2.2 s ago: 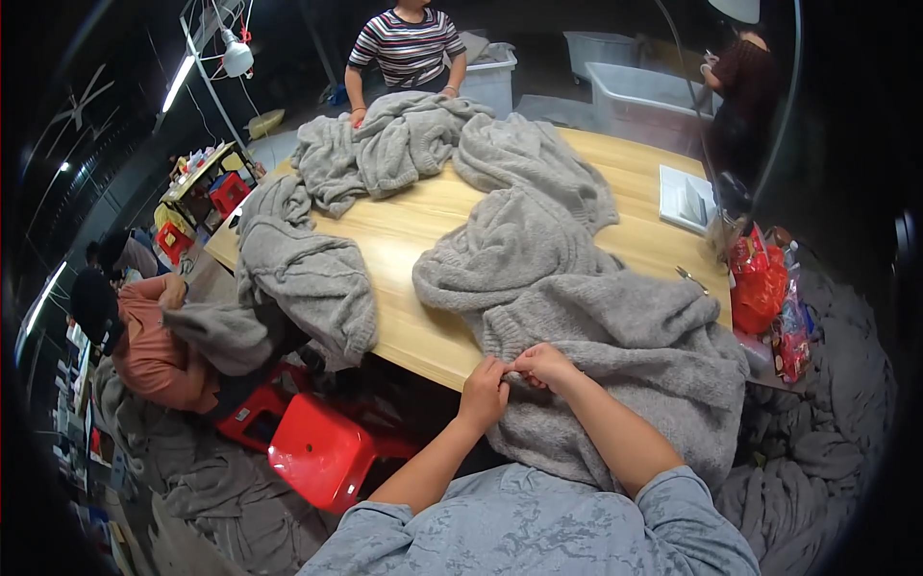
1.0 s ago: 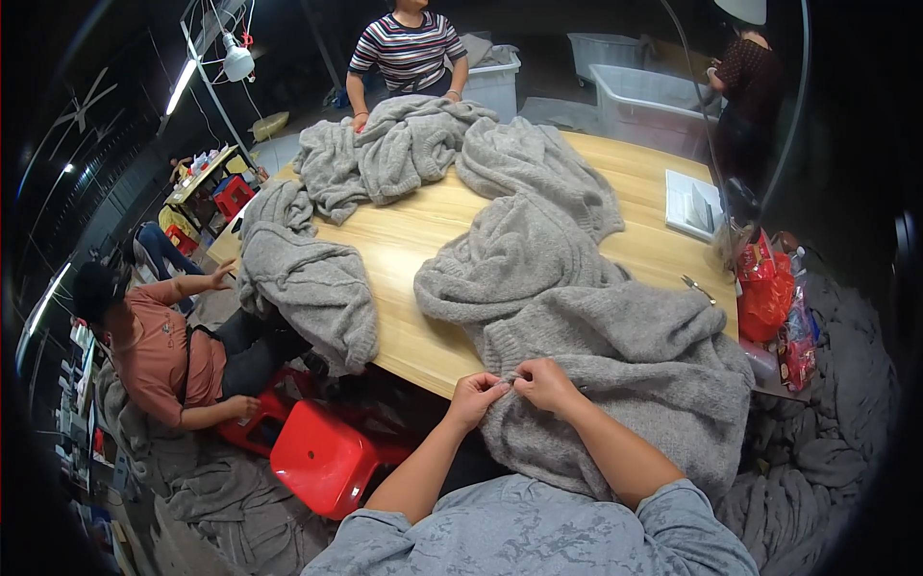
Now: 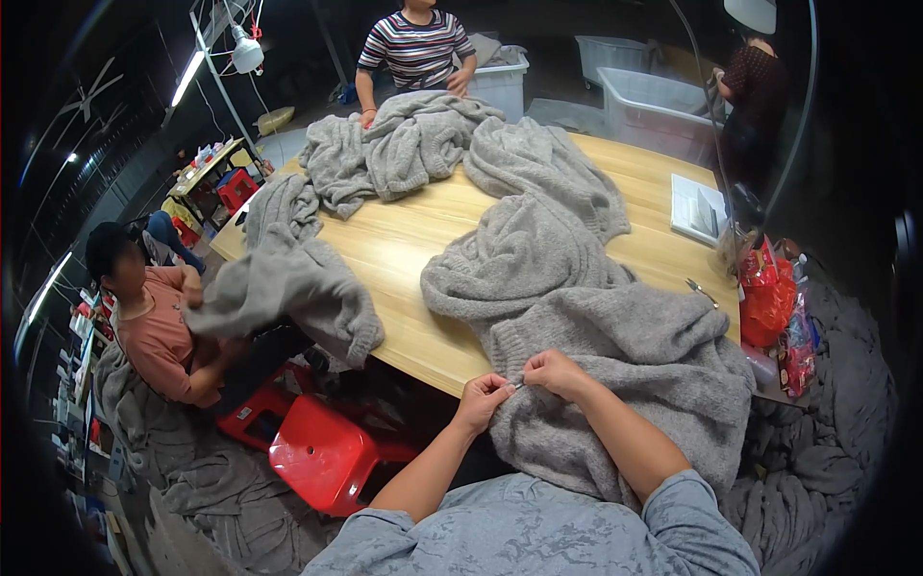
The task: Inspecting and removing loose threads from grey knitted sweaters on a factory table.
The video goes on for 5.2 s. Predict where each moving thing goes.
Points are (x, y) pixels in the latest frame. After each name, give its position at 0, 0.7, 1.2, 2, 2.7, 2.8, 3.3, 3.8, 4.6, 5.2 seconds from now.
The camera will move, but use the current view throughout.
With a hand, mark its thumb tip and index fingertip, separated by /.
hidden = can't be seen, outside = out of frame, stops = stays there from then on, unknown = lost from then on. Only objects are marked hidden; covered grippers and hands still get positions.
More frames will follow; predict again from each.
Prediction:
grey knitted button-up sweater: (626, 374) (624, 375) (624, 378) (615, 391) (612, 392) (614, 391) (612, 393) (616, 384) (633, 378) (635, 380)
left hand: (512, 390)/(511, 387) (516, 386)/(512, 381) (516, 378)/(511, 371) (507, 379)/(520, 362) (528, 387)/(524, 385) (530, 384)/(524, 386) (533, 396)/(527, 393) (526, 411)/(531, 403) (529, 405)/(538, 392) (524, 400)/(527, 389)
right hand: (525, 381)/(527, 383) (524, 378)/(525, 378) (518, 387)/(527, 383) (579, 432)/(582, 426) (539, 400)/(546, 390) (532, 397)/(539, 389) (539, 402)/(541, 400) (552, 394)/(550, 387) (538, 392)/(543, 404) (526, 400)/(531, 396)

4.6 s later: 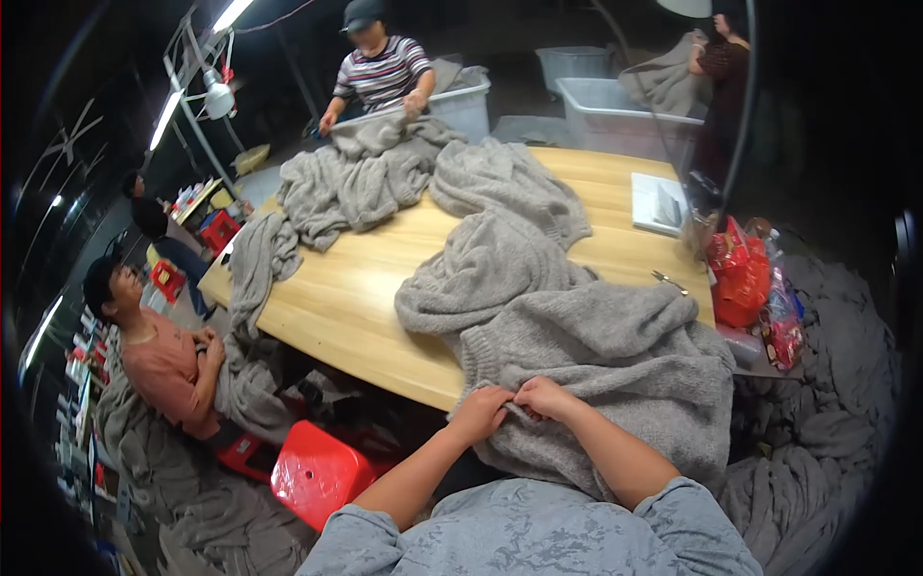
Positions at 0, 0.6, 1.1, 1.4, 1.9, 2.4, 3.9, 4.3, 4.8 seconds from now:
grey knitted button-up sweater: (603, 372) (606, 374) (610, 371) (604, 375) (598, 369) (601, 371) (581, 374) (586, 375) (590, 369)
left hand: (504, 411)/(511, 397) (500, 406)/(501, 396) (502, 405)/(501, 397) (501, 405)/(501, 400) (500, 401)/(504, 396) (503, 399)/(507, 397) (536, 409)/(534, 403) (537, 416)/(534, 409) (537, 418)/(535, 406)
right hand: (512, 397)/(518, 408) (501, 406)/(506, 402) (503, 404)/(507, 402) (505, 402)/(505, 398) (510, 397)/(513, 396) (512, 392)/(515, 394) (565, 415)/(563, 412) (542, 421)/(544, 416) (543, 416)/(542, 409)

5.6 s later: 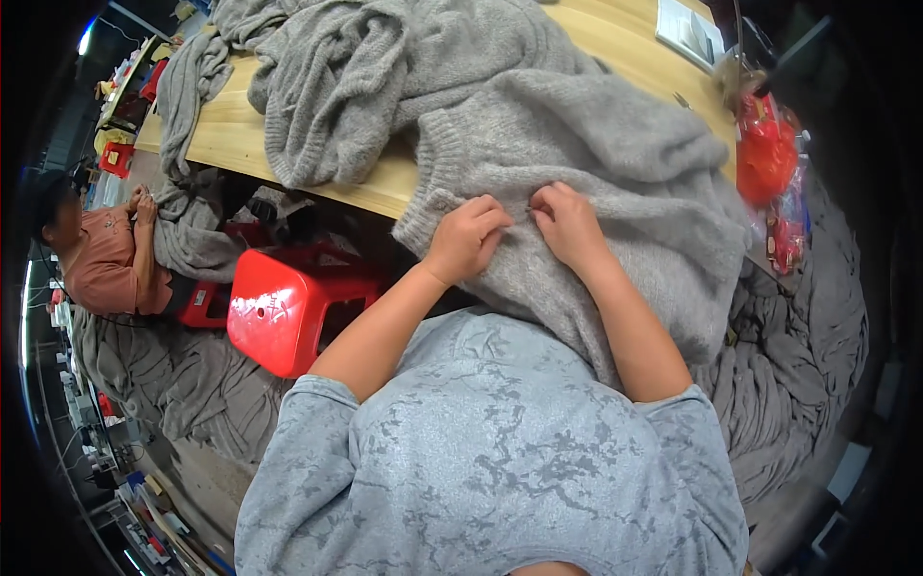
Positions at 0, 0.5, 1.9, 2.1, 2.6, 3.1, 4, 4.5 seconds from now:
left hand: (497, 234)/(507, 226) (512, 245)/(523, 239) (512, 234)/(517, 224) (509, 231)/(515, 225) (509, 239)/(514, 238) (515, 238)/(515, 242) (519, 235)/(514, 238) (496, 209)/(490, 213)
right hand: (538, 211)/(538, 203) (543, 225)/(545, 229) (540, 233)/(540, 235) (540, 234)/(535, 234) (535, 249)/(539, 248) (543, 241)/(539, 240) (533, 235)/(534, 242) (610, 372)/(614, 350)

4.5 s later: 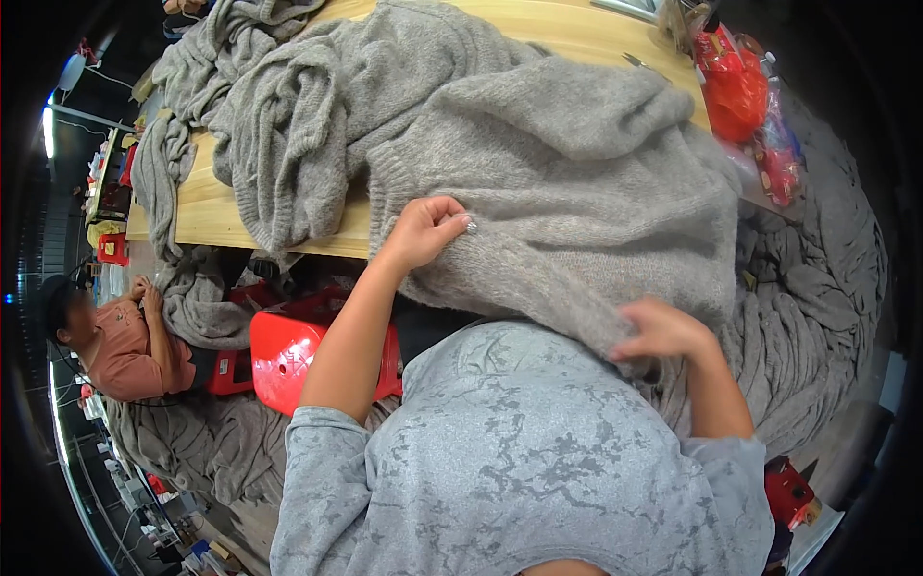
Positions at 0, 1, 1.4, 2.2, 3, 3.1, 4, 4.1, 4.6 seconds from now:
left hand: (468, 222)/(463, 227) (463, 192)/(470, 173) (512, 231)/(529, 213) (529, 238)/(532, 230) (540, 233)/(546, 219) (543, 233)/(545, 222) (544, 226)/(538, 220) (541, 225)/(539, 218) (535, 221)/(540, 217)
right hand: (618, 357)/(619, 332) (713, 183)/(715, 184) (569, 217)/(567, 204) (548, 219)/(554, 220) (555, 223)/(557, 230) (554, 222)/(559, 226) (553, 221)/(556, 222) stops

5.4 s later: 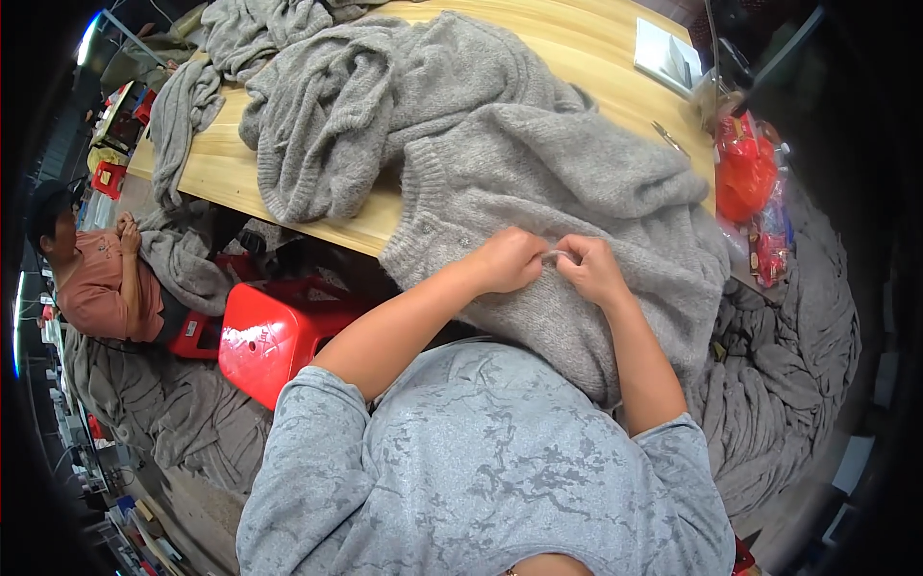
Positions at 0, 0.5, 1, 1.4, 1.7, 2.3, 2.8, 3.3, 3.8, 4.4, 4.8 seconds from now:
grey knitted button-up sweater: (562, 230) (562, 229) (560, 230) (574, 234) (585, 231) (603, 252) (473, 312) hidden hidden hidden hidden
small black portable fan: (733, 66) (733, 66) (733, 66) (733, 66) (733, 66) (733, 66) (733, 66) (733, 66) (734, 119) (722, 102) (746, 66)
left hand: (537, 260)/(538, 258) (539, 258)/(541, 260) (534, 265)/(538, 267) (535, 262)/(525, 267) (534, 253)/(532, 252) (453, 256)/(464, 230) (380, 115)/(403, 118) (586, 213)/(598, 195) (616, 236)/(635, 200) unknown
right hand: (560, 259)/(558, 255) (563, 267)/(560, 259) (559, 266)/(556, 267) (547, 261)/(544, 262) (541, 271)/(546, 260) (527, 301)/(554, 216) (533, 312)/(508, 268) unknown

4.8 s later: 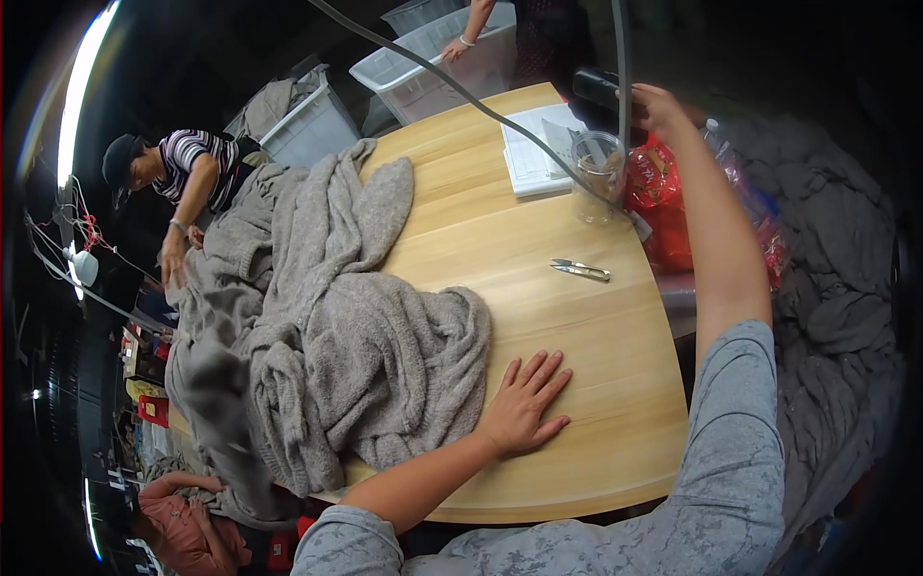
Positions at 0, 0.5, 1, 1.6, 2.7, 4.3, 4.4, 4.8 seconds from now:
small black portable fan: (603, 95) (576, 114) (579, 119) (579, 119) (577, 122) (569, 112) (571, 114) (589, 119)
right hand: (624, 87)/(620, 88) (621, 88)/(602, 102) (607, 105)/(632, 81) (595, 131)/(607, 91) (597, 128)/(600, 102) (570, 110)/(588, 111) (573, 112)/(591, 111) (606, 122)/(620, 107)

